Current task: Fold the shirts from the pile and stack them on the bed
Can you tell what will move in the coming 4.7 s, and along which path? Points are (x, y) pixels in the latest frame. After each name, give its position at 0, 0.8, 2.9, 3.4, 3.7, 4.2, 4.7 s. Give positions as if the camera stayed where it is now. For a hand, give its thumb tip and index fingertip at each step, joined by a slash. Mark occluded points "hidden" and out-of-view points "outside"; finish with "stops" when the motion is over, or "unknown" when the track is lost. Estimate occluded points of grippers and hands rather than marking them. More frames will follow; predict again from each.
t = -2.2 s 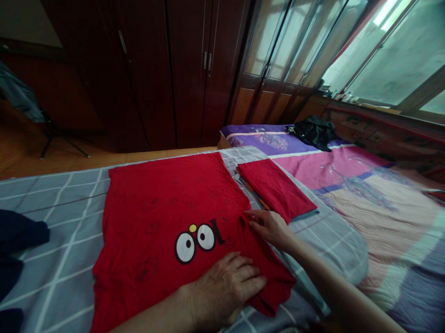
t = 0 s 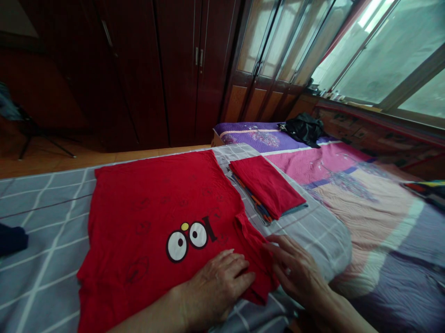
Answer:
red T-shirt with cartoon eyes: (165, 225) (166, 225) hidden hidden hidden (172, 183) (175, 187)
right hand: (279, 262)/(262, 252) (241, 247)/(232, 223) unknown

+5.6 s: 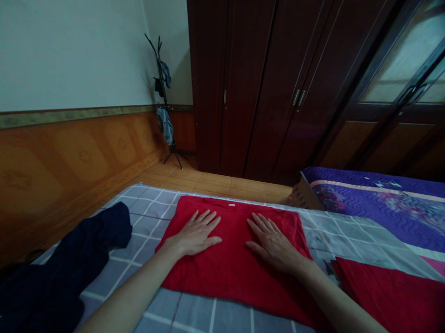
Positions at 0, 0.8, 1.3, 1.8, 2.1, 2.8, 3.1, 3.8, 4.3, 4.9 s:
left hand: (219, 239)/(220, 218) (230, 245)/(233, 225) (226, 242)/(231, 223) (226, 242)/(229, 222) (226, 242)/(229, 224) (226, 241)/(228, 222) (226, 241)/(227, 222) (225, 242)/(228, 223) (230, 246)/(232, 225) (234, 300)/(229, 257)
right hand: (248, 240)/(248, 218) (242, 245)/(239, 223) (240, 237)/(243, 219) (240, 234)/(240, 218) (236, 225)/(235, 212) (235, 223)/(236, 210) (261, 245)/(267, 228) (248, 277)/(255, 248) (266, 261)/(269, 243) (272, 262)/(270, 243)

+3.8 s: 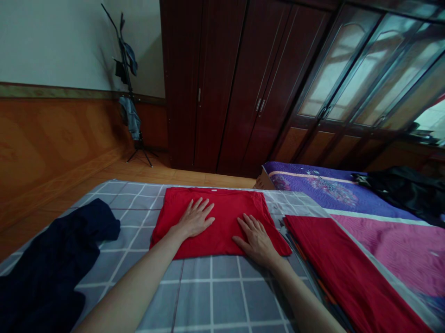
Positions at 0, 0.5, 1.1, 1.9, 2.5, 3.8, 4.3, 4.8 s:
red T-shirt with cartoon eyes: (217, 221) (218, 221) (220, 223) (226, 223) (226, 220) stops
left hand: (213, 218)/(213, 204) (218, 220)/(217, 205) (226, 253)/(218, 227) (153, 242)/(153, 248) (153, 245)/(151, 242) (162, 245)/(158, 224) (169, 250)/(169, 227) (167, 248)/(172, 225)
right hand: (233, 237)/(236, 219) (244, 226)/(245, 214) stops

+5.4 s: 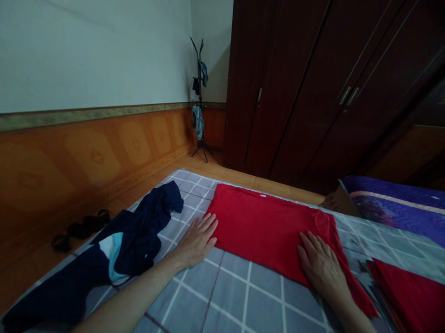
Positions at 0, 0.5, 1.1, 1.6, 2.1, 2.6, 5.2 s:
red T-shirt with cartoon eyes: (272, 230) (270, 232) (272, 232) (270, 232) (269, 230) (268, 231) (258, 294)
left hand: (215, 239)/(220, 222) (214, 238)/(220, 223) (226, 238)/(234, 221) (245, 238)/(242, 217) (242, 232)/(237, 212) (213, 220)/(209, 207) (219, 216)/(217, 211)
right hand: (301, 246)/(301, 234) (301, 247)/(301, 235) (301, 247)/(301, 235) (303, 248)/(302, 235) (302, 248)/(301, 236) (306, 246)/(306, 235) outside

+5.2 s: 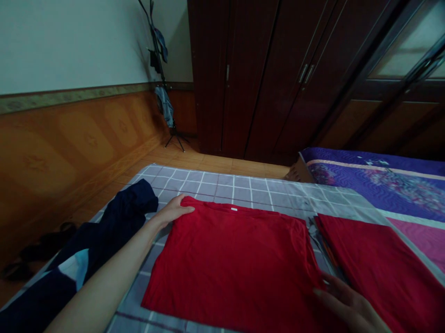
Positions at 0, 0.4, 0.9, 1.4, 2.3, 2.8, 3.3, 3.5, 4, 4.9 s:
red T-shirt with cartoon eyes: (236, 265) (236, 266) (240, 263) (232, 260) (199, 250) (199, 252) (200, 250) (201, 249) (199, 255) (198, 250)
left hand: (195, 207)/(194, 202) (198, 206)/(196, 204) (214, 246)/(219, 222) (178, 232)/(192, 223) (170, 240)/(170, 223) (154, 274)/(143, 291) (172, 282)/(178, 248) (178, 271)/(182, 240) (191, 233)/(194, 213) (222, 305)/(238, 290)
right hand: (317, 287)/(311, 272) (297, 234)/(304, 221) (306, 264)/(314, 249) (263, 243)/(272, 225) (191, 316)/(187, 283) (206, 279)/(203, 252) (202, 311)/(201, 254) (202, 312)/(201, 253) (201, 312)/(203, 253) (221, 250)/(211, 230)

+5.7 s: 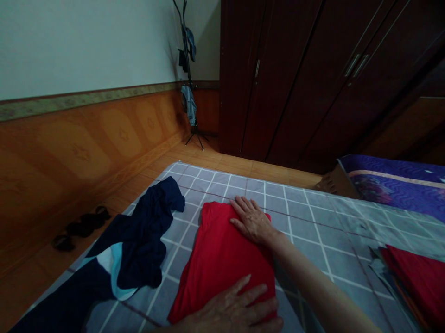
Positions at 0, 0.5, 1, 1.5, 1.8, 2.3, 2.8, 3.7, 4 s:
red T-shirt with cartoon eyes: (229, 261) (231, 258) (231, 257) (230, 255) (229, 256) (230, 254) (230, 255) (231, 263) (231, 272)
left hand: outside/(277, 323) (252, 330)/(267, 289) (247, 318)/(263, 291) (249, 315)/(265, 292) (245, 317)/(262, 293) (249, 314)/(265, 292) (245, 312)/(265, 293) outside/(265, 290) (240, 285)/(252, 256)
right hand: (230, 223)/(230, 204) (206, 269)/(196, 241) (205, 213)/(205, 198) (199, 231)/(198, 210) (202, 216)/(205, 198) (198, 241)/(195, 217) (213, 276)/(205, 238) (261, 232)/(262, 214) (251, 254)/(248, 230)

